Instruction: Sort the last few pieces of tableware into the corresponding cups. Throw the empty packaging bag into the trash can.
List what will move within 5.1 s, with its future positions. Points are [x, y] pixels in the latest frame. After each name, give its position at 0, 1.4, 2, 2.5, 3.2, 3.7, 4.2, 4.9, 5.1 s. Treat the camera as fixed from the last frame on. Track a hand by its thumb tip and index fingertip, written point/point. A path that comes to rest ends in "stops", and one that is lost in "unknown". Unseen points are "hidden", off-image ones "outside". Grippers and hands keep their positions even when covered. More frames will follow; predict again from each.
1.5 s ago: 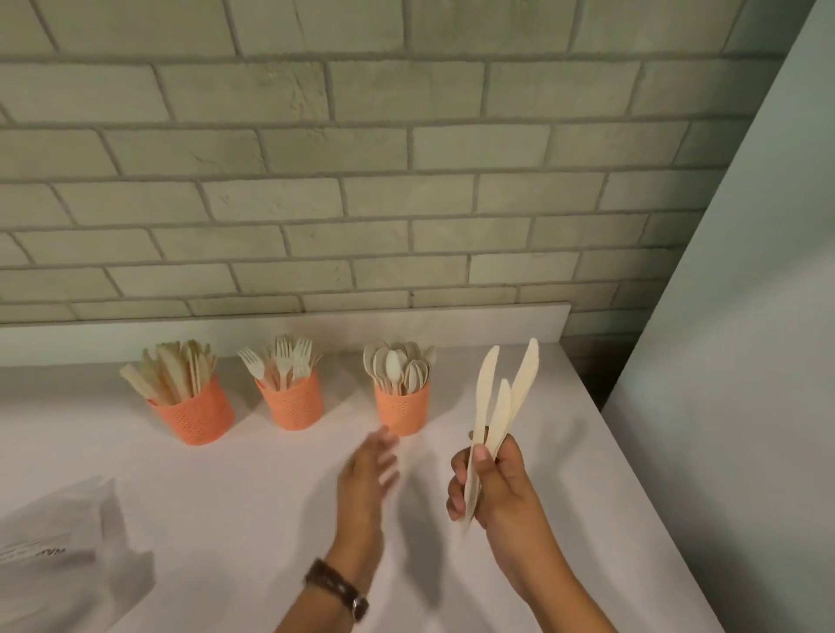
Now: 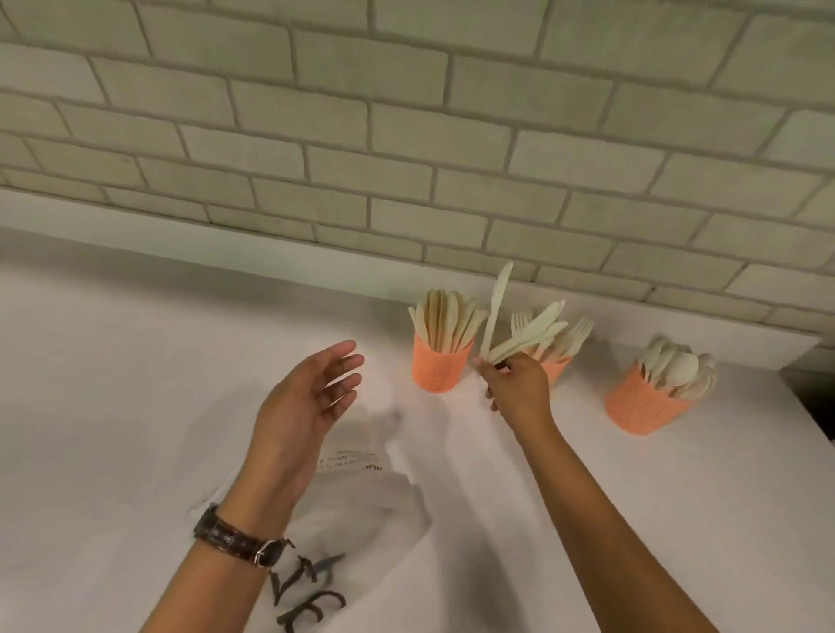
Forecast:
translucent plastic packaging bag: [333, 535] [280, 541] [315, 489] [336, 498] [316, 503] [335, 474] [350, 475] stops
white disposable fork: hidden hidden hidden hidden hidden [455, 410] [523, 427] [543, 309] [533, 340]
white disposable fork: hidden hidden hidden hidden hidden [437, 424] [542, 458] [669, 487] [666, 470]
left hand: [324, 359]/[355, 345] [237, 503]/[220, 492] [206, 494]/[221, 429] [265, 524]/[273, 417] [247, 516]/[256, 408] [282, 498]/[268, 412] [503, 462]/[524, 472] [554, 314]/[549, 312] [538, 355]/[541, 370]
right hand: [476, 358]/[482, 371] [293, 585]/[347, 467] [376, 440]/[369, 436] [323, 530]/[317, 525] [350, 498]/[353, 506] [447, 405]/[410, 412] [522, 440]/[492, 435] [663, 494]/[651, 482] [659, 469]/[663, 470]

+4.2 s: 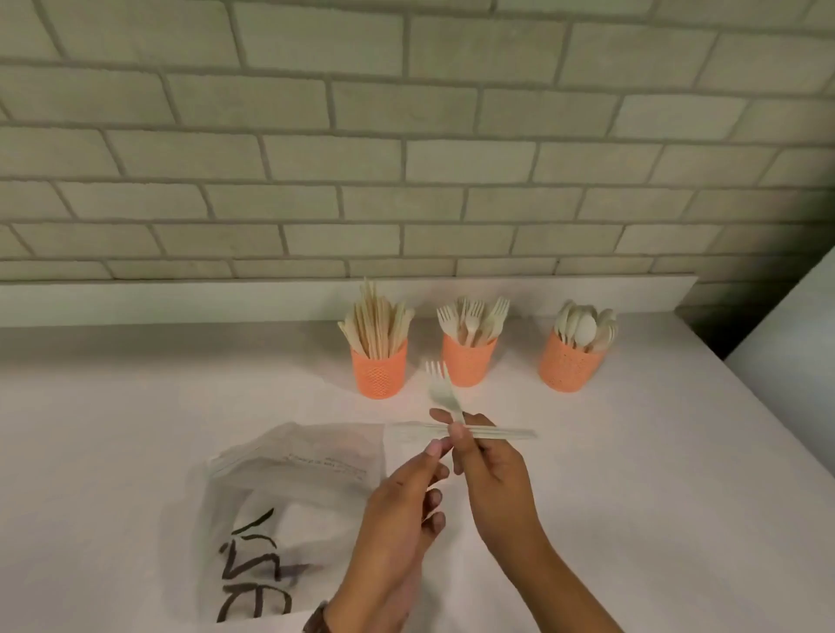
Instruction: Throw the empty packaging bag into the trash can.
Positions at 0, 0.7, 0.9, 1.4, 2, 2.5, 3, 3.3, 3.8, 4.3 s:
translucent plastic packaging bag: [298, 519] [298, 519] [298, 519] [298, 519] [298, 519] [282, 541] outside outside outside outside
white disposable fork: [450, 407] [459, 299] [460, 329] hidden hidden hidden hidden hidden hidden hidden
white disposable fork: [470, 431] [589, 429] [585, 416] [482, 320] hidden hidden hidden hidden hidden hidden
left hand: [438, 443]/[459, 448] [469, 301]/[465, 300] [467, 341]/[472, 354] [411, 359]/[415, 355] [183, 434]/[196, 420] [93, 530]/[111, 514] outside outside outside outside
right hand: [449, 419]/[424, 421] [585, 437]/[574, 429] [580, 416]/[582, 416] [482, 327]/[483, 343] [243, 525]/[258, 400] [278, 566]/[250, 485] outside/[546, 601] outside outside outside

